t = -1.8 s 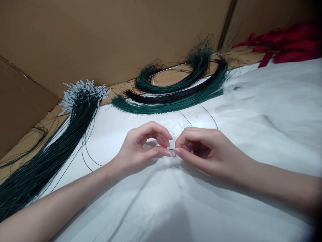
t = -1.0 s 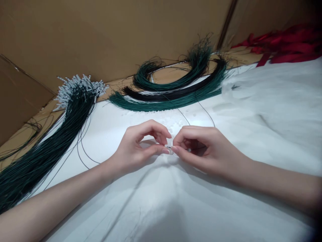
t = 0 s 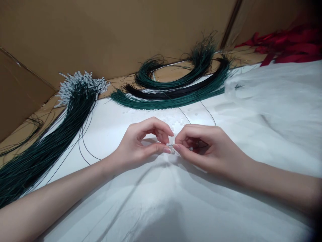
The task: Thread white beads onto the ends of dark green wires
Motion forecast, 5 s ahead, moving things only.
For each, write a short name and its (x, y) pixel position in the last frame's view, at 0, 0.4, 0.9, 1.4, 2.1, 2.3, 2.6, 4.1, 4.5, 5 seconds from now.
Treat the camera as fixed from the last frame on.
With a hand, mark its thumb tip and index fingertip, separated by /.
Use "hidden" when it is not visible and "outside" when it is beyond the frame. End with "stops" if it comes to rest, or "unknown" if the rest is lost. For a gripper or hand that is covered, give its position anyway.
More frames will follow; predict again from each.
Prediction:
left hand: (171, 153)/(170, 137) (173, 153)/(172, 139) (175, 155)/(173, 141) (177, 157)/(176, 142) (177, 158)/(176, 142) (177, 158)/(176, 142) (176, 158)/(176, 142) (176, 154)/(176, 141) (177, 156)/(176, 142) (177, 153)/(177, 142)

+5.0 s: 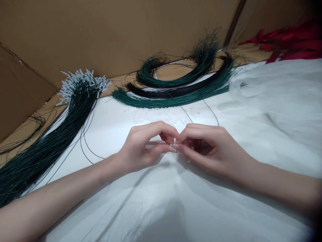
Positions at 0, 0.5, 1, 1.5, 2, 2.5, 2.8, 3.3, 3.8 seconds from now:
left hand: (179, 152)/(180, 141) (179, 151)/(179, 140) (178, 154)/(181, 141) (176, 150)/(181, 138) (171, 145)/(178, 134) (172, 146)/(177, 134) (171, 143)/(174, 131) (175, 151)/(177, 130) (174, 151)/(174, 128)
right hand: (180, 146)/(184, 155) (180, 144)/(181, 148) (182, 146)/(183, 145) (180, 145)/(184, 144) (181, 147)/(181, 143) (186, 150)/(178, 145) (185, 148)/(178, 146) (178, 145)/(181, 150) (178, 145)/(181, 151)

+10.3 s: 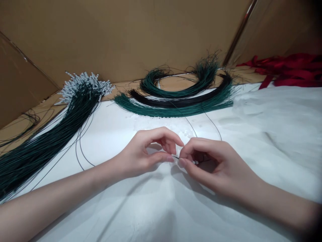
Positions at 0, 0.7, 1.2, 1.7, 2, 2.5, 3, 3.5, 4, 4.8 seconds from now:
small white bead: (173, 155) (173, 156) (173, 157) (172, 156) (173, 157) (174, 160) (174, 160) (174, 159) (175, 152) (180, 154)
left hand: (177, 159)/(182, 148) (176, 160)/(183, 147) (177, 161)/(184, 146) (179, 162)/(184, 146) (179, 162)/(183, 149) (179, 164)/(187, 153) (178, 164)/(186, 150) (178, 164)/(187, 150) (178, 163)/(184, 147) (175, 155)/(182, 142)
right hand: (184, 161)/(186, 170) (186, 164)/(188, 172) (185, 162)/(186, 170) (184, 161)/(186, 170) (184, 161)/(185, 170) (186, 164)/(188, 172) (186, 163)/(185, 171) (186, 163)/(185, 172) (180, 154)/(183, 161) (177, 162)/(185, 159)

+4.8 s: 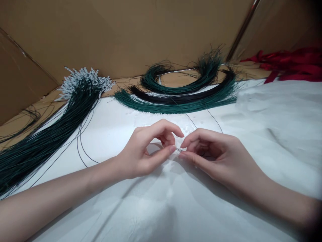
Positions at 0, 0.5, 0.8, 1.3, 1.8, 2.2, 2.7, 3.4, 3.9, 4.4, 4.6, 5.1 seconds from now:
left hand: (176, 151)/(184, 138) (174, 151)/(184, 139) (176, 152)/(184, 139) (176, 150)/(183, 138) (163, 126)/(164, 124) (163, 127)/(162, 130) (175, 147)/(174, 137) (177, 149)/(175, 138) (177, 153)/(176, 140) (176, 153)/(175, 139) (175, 153)/(176, 140) (178, 152)/(177, 143)
right hand: (178, 158)/(187, 155) (184, 157)/(185, 156) (183, 156)/(184, 159) (183, 154)/(182, 159) (182, 152)/(186, 161) (183, 153)/(185, 162) (182, 151)/(184, 159) (183, 151)/(186, 160) stops

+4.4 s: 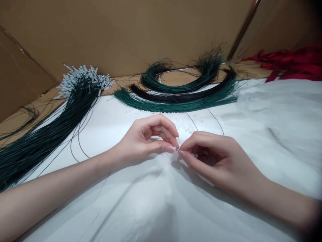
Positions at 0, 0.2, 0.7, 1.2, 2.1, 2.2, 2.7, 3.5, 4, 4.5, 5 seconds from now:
left hand: (175, 152)/(175, 138) (175, 152)/(176, 138) (178, 151)/(177, 142) (177, 150)/(183, 147) (175, 152)/(183, 146) (175, 150)/(182, 143) (167, 126)/(166, 126) (179, 148)/(180, 140) unknown
right hand: (182, 153)/(183, 162) (182, 152)/(183, 161) (182, 151)/(183, 160) (180, 151)/(183, 152) (183, 154)/(183, 158) (183, 155)/(184, 159) (184, 156)/(184, 161) (183, 152)/(185, 157) stops

